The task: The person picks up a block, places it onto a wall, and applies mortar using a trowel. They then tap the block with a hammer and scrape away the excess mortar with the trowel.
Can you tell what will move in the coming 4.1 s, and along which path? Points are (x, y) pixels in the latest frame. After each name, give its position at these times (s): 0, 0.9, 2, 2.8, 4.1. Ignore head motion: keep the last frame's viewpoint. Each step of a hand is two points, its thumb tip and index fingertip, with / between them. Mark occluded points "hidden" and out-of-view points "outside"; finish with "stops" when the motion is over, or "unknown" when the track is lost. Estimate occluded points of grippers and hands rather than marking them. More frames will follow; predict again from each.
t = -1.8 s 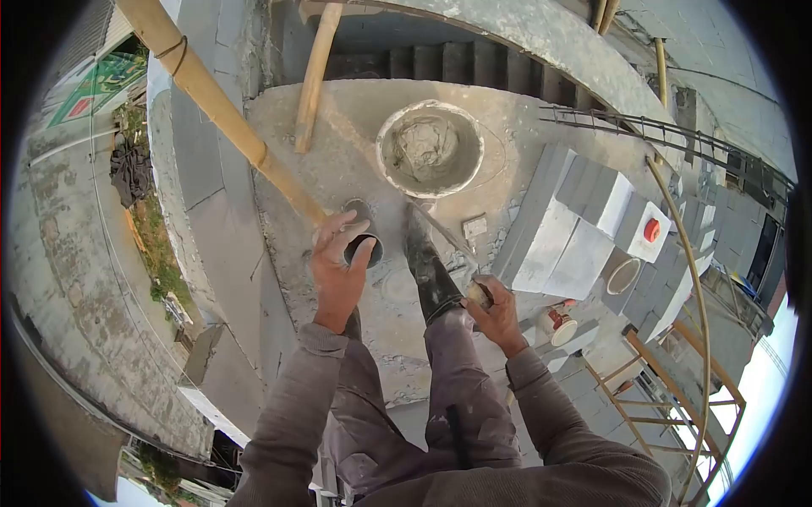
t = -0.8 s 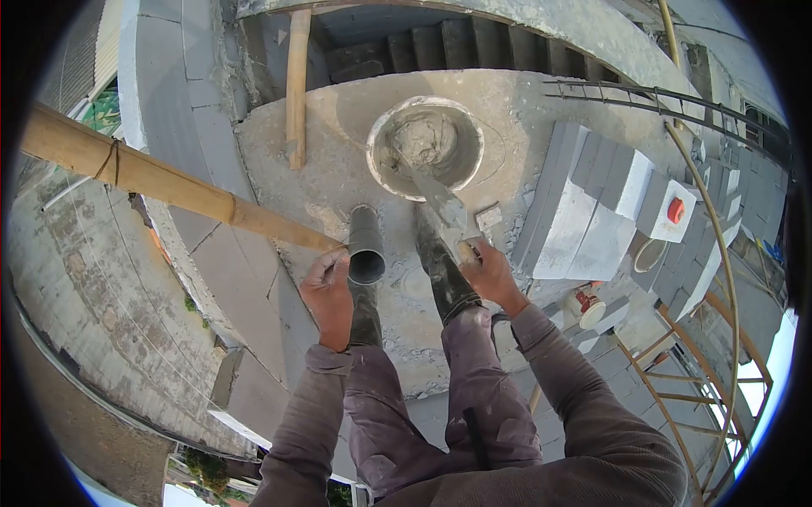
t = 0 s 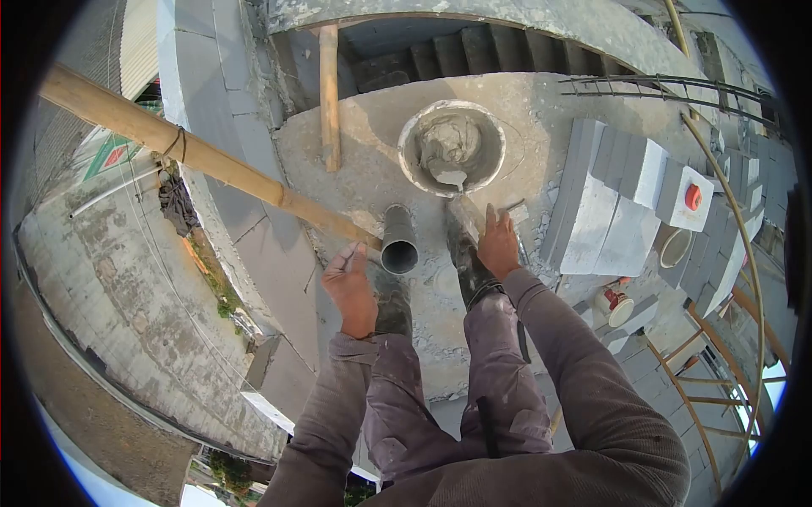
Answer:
red tape measure: (693, 196) (693, 196) (651, 264) (631, 269) (631, 269)
short light gray concrete block: (684, 198) (684, 198) (676, 197) (683, 244) (619, 306)
left hand: (360, 247)/(360, 243) (392, 339)/(385, 322) (681, 216)/(658, 206) (672, 264)/(658, 251) (625, 222)/(619, 196)
right hand: (484, 236)/(493, 204) (531, 425)/(532, 423) (651, 265)/(660, 268) (673, 278)/(659, 267) (654, 272)/(659, 279)

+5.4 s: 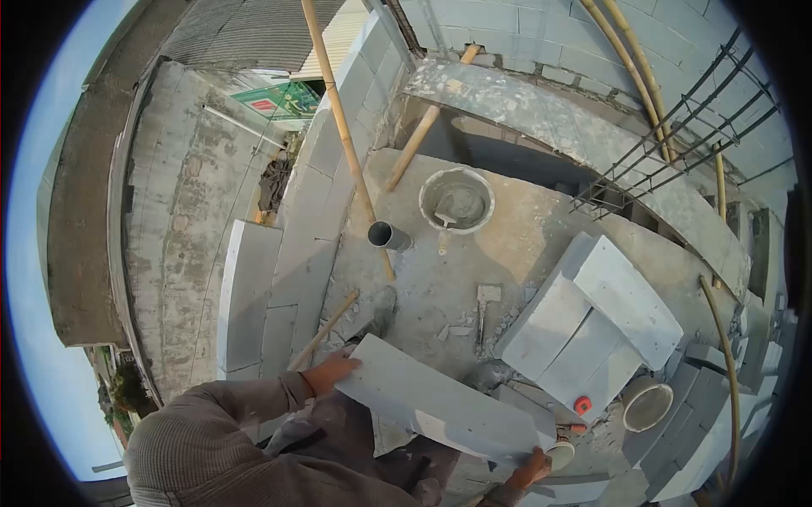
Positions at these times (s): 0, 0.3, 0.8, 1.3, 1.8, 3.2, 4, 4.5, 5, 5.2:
long light gray concrete block: (441, 406) (381, 384) (211, 220) (227, 137) (280, 139) (300, 154) (302, 158) (296, 157) (287, 139) (286, 142)
left hand: (364, 365)/(363, 358) (250, 365)/(257, 355) (164, 304)/(173, 299) (190, 218)/(199, 218) (233, 205)/(249, 211) (249, 214)/(262, 217) (234, 221)/(257, 225) (221, 203)/(228, 218) (242, 225)/(245, 214) (241, 218)/(244, 212)
right hand: (539, 448)/(535, 449) (554, 434)/(553, 432) (283, 26)/(288, 30) (233, 43)/(237, 40) (277, 58)/(282, 54) (302, 79)/(306, 74) (305, 79)/(313, 71) (305, 79)/(313, 70) (287, 83)/(299, 71) (258, 125)/(262, 110)

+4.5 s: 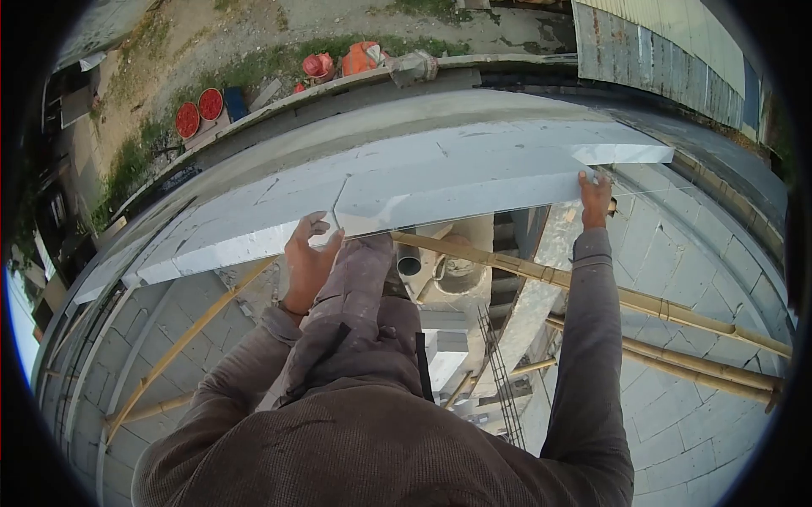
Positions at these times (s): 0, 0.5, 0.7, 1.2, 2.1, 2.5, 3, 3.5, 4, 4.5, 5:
metal hatchet hammer: hidden hidden hidden (396, 297) (389, 332) (322, 324) (283, 283) (283, 290) (345, 293) (387, 283) (564, 262)
long light gray concrete block: (457, 194) (478, 182) (475, 183) (467, 184) stops
left hand: (346, 238)/(327, 225) (331, 222)/(345, 199) (340, 223)/(347, 203) (336, 215)/(342, 200) (343, 223)/(350, 206) (342, 220)/(350, 205) (336, 214)/(355, 196) (336, 220)/(355, 198) (349, 225)/(357, 199) stops
right hand: (581, 171)/(593, 171) (577, 175)/(594, 178) (493, 281)/(518, 272) (378, 314)/(377, 315) (372, 340)/(377, 339) (329, 331)/(340, 319) (305, 293)/(314, 279) (313, 300)/(322, 285) (342, 316)/(350, 311) (376, 280)/(365, 288) (528, 272)/(515, 276)

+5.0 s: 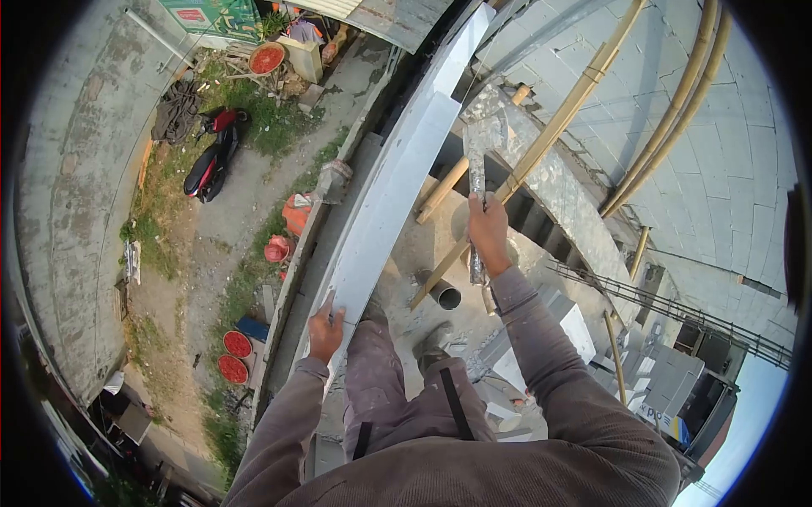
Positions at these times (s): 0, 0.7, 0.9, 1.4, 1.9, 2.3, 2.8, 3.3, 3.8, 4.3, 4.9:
metal hatchet hammer: (477, 158) (448, 164) (476, 146) (421, 177) (401, 241) (457, 297) (552, 361) (532, 348) (516, 346) (469, 300) (411, 264)
left hand: (342, 312)/(334, 292) (338, 310)/(334, 293) (339, 310)/(336, 295) (341, 309)/(339, 299) (339, 309)/(331, 296) (340, 309)/(332, 295) (337, 308)/(330, 297) (337, 303)/(337, 299) (328, 266)/(341, 272) (340, 270)/(349, 277) (335, 279)/(342, 280)
right hand: (471, 197)/(471, 212) (436, 199)/(441, 207) (462, 189)/(469, 194) (425, 221)/(436, 218) (404, 273)/(414, 269) (467, 331)/(474, 329) (547, 382)/(545, 392) (524, 376)/(526, 377) (510, 379)/(514, 370) (460, 334)/(461, 344) (393, 272)/(387, 279)

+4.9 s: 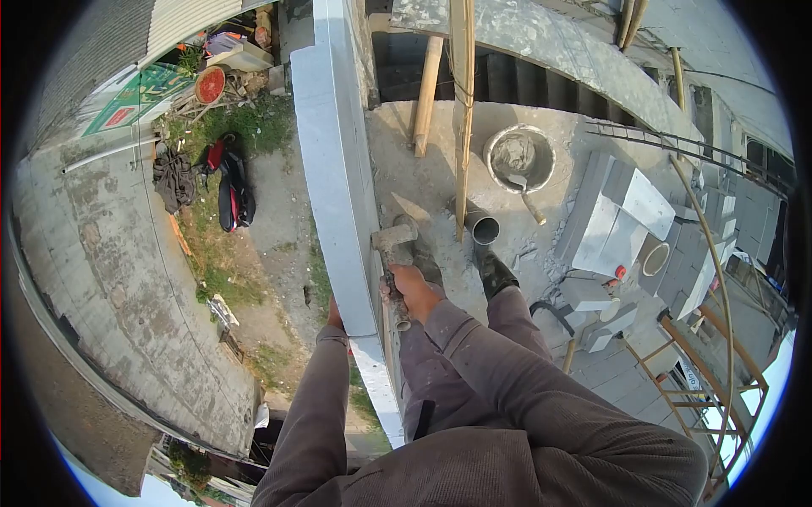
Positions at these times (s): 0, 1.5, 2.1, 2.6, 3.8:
metal hatchet hammer: (393, 256) (374, 131) (341, 106) (329, 134) (542, 298)
right hand: (388, 262)/(386, 273) (368, 141)/(363, 154) (351, 168)/(366, 159) (353, 182)/(368, 170) (534, 329)/(541, 322)

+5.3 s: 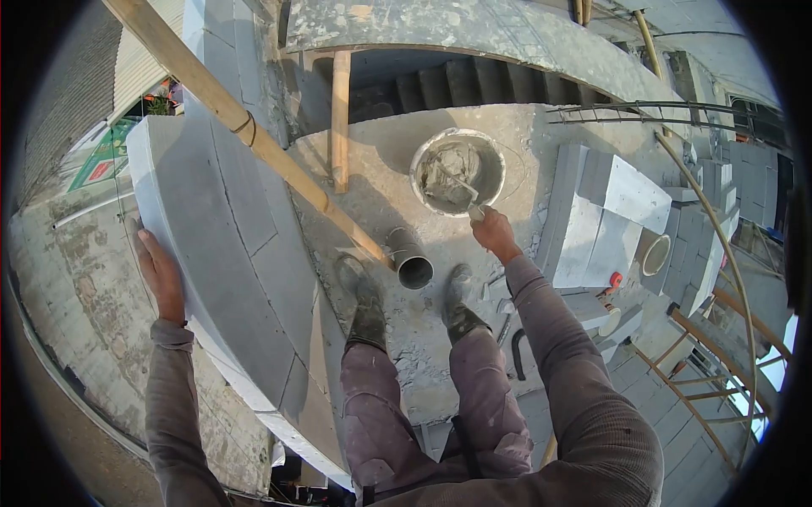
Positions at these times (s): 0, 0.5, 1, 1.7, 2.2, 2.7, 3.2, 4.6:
pointed mortar trowel: (469, 196) (464, 205) (438, 201) (455, 199) (300, 87) (231, 122) (211, 120) (239, 68)
left hand: (144, 233)/(140, 219) (140, 230)/(143, 222) (140, 240)/(140, 241) (143, 228)/(137, 218) stops
right hand: (473, 216)/(480, 217) (475, 227)/(479, 224) (438, 218)/(444, 221) (477, 208)/(465, 221) (315, 103)/(302, 119) (237, 131)/(243, 129) (235, 107)/(230, 97) (244, 72)/(246, 75)

